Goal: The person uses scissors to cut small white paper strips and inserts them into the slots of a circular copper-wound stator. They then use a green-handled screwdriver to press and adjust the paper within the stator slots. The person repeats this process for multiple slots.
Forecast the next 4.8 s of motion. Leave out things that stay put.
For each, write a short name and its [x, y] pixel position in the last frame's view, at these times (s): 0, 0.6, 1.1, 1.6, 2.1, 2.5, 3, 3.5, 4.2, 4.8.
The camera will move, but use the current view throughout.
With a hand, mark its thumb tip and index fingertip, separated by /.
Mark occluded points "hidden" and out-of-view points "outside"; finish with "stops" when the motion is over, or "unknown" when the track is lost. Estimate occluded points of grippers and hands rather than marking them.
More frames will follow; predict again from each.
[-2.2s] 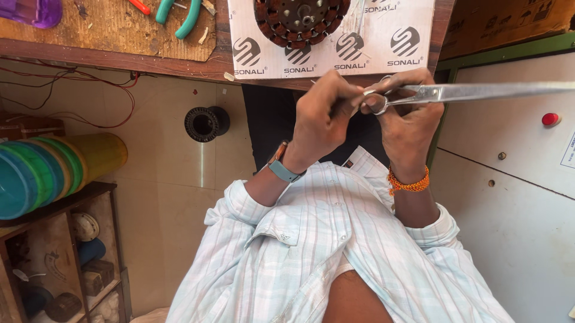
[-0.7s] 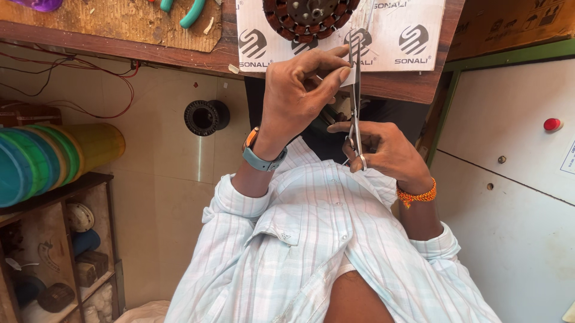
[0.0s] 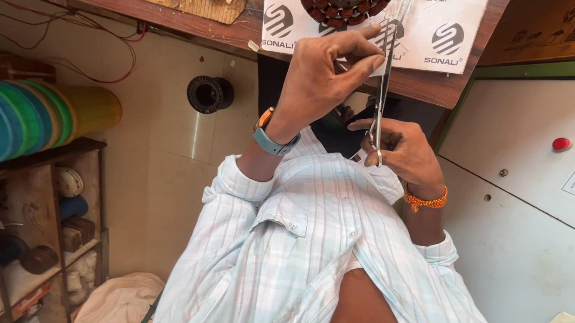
large steel scissors: [381, 103] [482, 93] [511, 76] [521, 77] [513, 77] [382, 106] [377, 114] [424, 93] outside [449, 1]
small white paper strip: [379, 67] [368, 63] [400, 89] [405, 94] [398, 85] [380, 77] [372, 77] [356, 51] [333, 93] [355, 85]
left hand: [376, 59]/[377, 52] [369, 53]/[385, 36] [398, 94]/[397, 38] [401, 100]/[400, 95] [393, 90]/[397, 75] [375, 72]/[376, 68] [372, 68]/[370, 70] [352, 46]/[354, 44] [323, 90]/[321, 88] [348, 87]/[353, 79]
right hand: [361, 167]/[354, 130] [404, 133]/[402, 96] [405, 94]/[424, 73] [419, 101]/[432, 78] [401, 102]/[416, 82] [365, 176]/[357, 129] [367, 175]/[359, 140] [392, 149]/[390, 124] [447, 32]/[472, 1] [358, 85]/[365, 83]

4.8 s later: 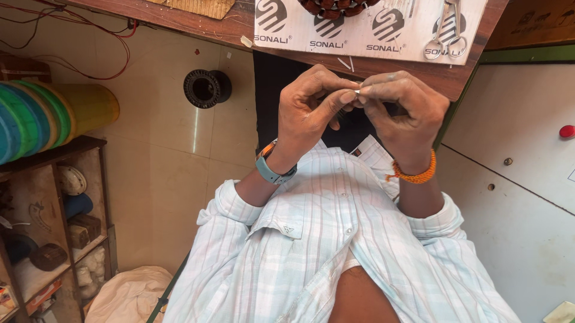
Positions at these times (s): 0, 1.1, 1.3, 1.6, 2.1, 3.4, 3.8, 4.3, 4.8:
small white paper strip: [358, 92] [361, 90] [360, 86] [362, 83] [369, 73] [369, 80] [370, 80] [363, 91] [366, 89]
left hand: [350, 93]/[354, 85] [356, 90]/[358, 85] [356, 87]/[355, 84] [357, 83]/[353, 78] [368, 89]/[366, 67] [353, 94]/[350, 76] [361, 93]/[364, 79] [357, 98]/[360, 85] [359, 90]/[359, 83]
right hand: [360, 90]/[367, 89] [363, 89]/[370, 86] [366, 83]/[373, 80] [366, 80]/[372, 72] [384, 76]/[378, 70] [372, 87]/[381, 78] [374, 84]/[414, 57] [371, 89]/[409, 36] [364, 90]/[378, 76]

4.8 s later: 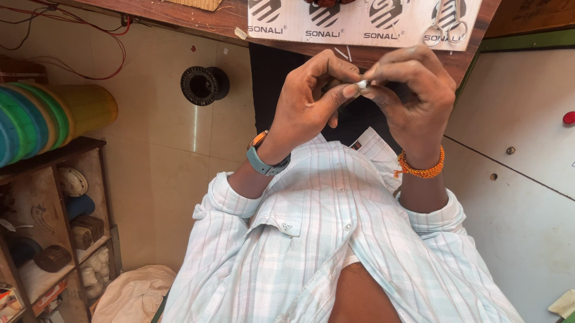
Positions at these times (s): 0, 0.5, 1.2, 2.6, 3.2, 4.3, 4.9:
large steel scissors: [447, 9] [447, 9] [447, 9] [447, 9] outside [386, 111] [384, 106]
small white paper strip: [362, 85] [371, 71] [372, 71] [362, 74] [364, 59] [392, 75] [388, 69]
left hand: [356, 86]/[355, 78] [362, 68]/[367, 59] [371, 80]/[374, 62] [355, 75]/[361, 63] [358, 58]/[364, 45] [386, 75]/[386, 73] [384, 69]/[383, 69]
right hand: [361, 86]/[374, 71] [373, 74]/[384, 65] [379, 77]/[388, 66] [375, 68]/[388, 62] [465, 44]/[485, 30] [356, 170]/[357, 117] [362, 163]/[357, 130]

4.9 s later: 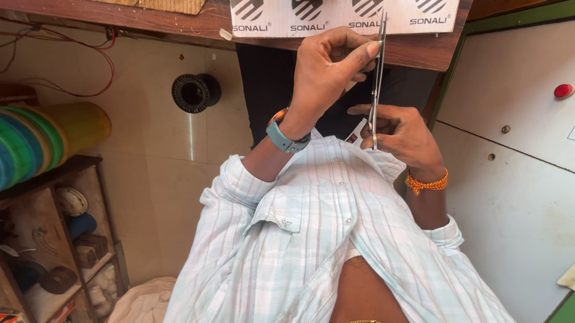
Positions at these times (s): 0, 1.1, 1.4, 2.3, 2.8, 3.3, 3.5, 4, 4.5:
large steel scissors: [377, 85] outside outside stops
small white paper strip: [378, 45] [345, 50] [353, 52] [371, 2] outside outside outside outside outside
left hand: [375, 45]/[374, 47] [336, 49]/[337, 42] [343, 53]/[341, 41] outside outside outside outside outside outside
right hand: [361, 144]/[353, 112] outside [351, 55]/[353, 36] outside outside outside outside outside outside

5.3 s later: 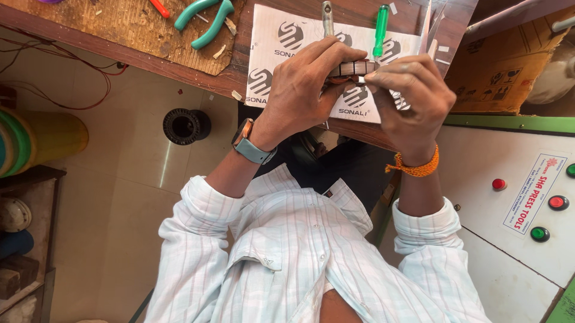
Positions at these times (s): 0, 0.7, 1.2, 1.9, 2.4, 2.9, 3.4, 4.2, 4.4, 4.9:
small white paper strip: [362, 79] [352, 77] [348, 79] [340, 86] [338, 80] [337, 76] [343, 76] [365, 71] [352, 82] [350, 81]
circular copper-wound stator: [350, 69] [344, 69] [343, 69] [336, 76] [340, 72] [345, 66] [339, 66] [335, 75] [336, 76] [342, 71]
left hand: [350, 84]/[360, 55] [351, 82]/[355, 54] [347, 84]/[352, 55] [337, 90]/[347, 58] [342, 87]/[345, 58] [343, 83]/[337, 60] [346, 82]/[344, 54] [330, 90]/[339, 64] [336, 88]/[346, 60] [336, 83]/[347, 56]
right hand: [367, 77]/[370, 76] [366, 80]/[363, 73] [358, 84]/[359, 83] [349, 85]/[351, 86] [349, 82]/[345, 83] [350, 79]/[344, 80] [351, 76]/[354, 78] [364, 67]/[371, 66] [351, 74]/[362, 74] [350, 72]/[358, 74]

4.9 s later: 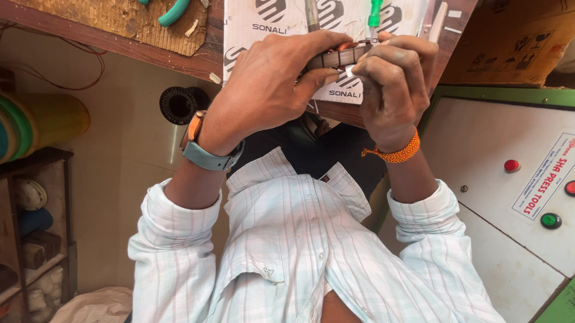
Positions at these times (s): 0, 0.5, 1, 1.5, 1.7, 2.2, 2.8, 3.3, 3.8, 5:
small white paper strip: [350, 71] [346, 68] [336, 66] [335, 69] [332, 68] [332, 67] [325, 68] [324, 67] [327, 61] hidden
circular copper-wound stator: [340, 58] [336, 55] [336, 53] [339, 55] [338, 53] [339, 53] [335, 53] [338, 49] [329, 48] [336, 41]
left hand: [332, 74]/[346, 39] [332, 72]/[342, 35] [332, 70]/[338, 31] [336, 71]/[334, 39] [336, 70]/[334, 33] [339, 67]/[330, 41] [338, 68]/[327, 42] [336, 66]/[317, 51] [331, 65]/[318, 40] [327, 61]/[334, 24]
right hand: [349, 60]/[360, 62] [348, 61]/[357, 65] [340, 65]/[348, 63] [338, 67]/[340, 69] [335, 67]/[337, 67] [354, 69]/[337, 69] [346, 69]/[329, 71] [333, 66]/[321, 66] [340, 64]/[331, 64] [345, 73]/[351, 76]

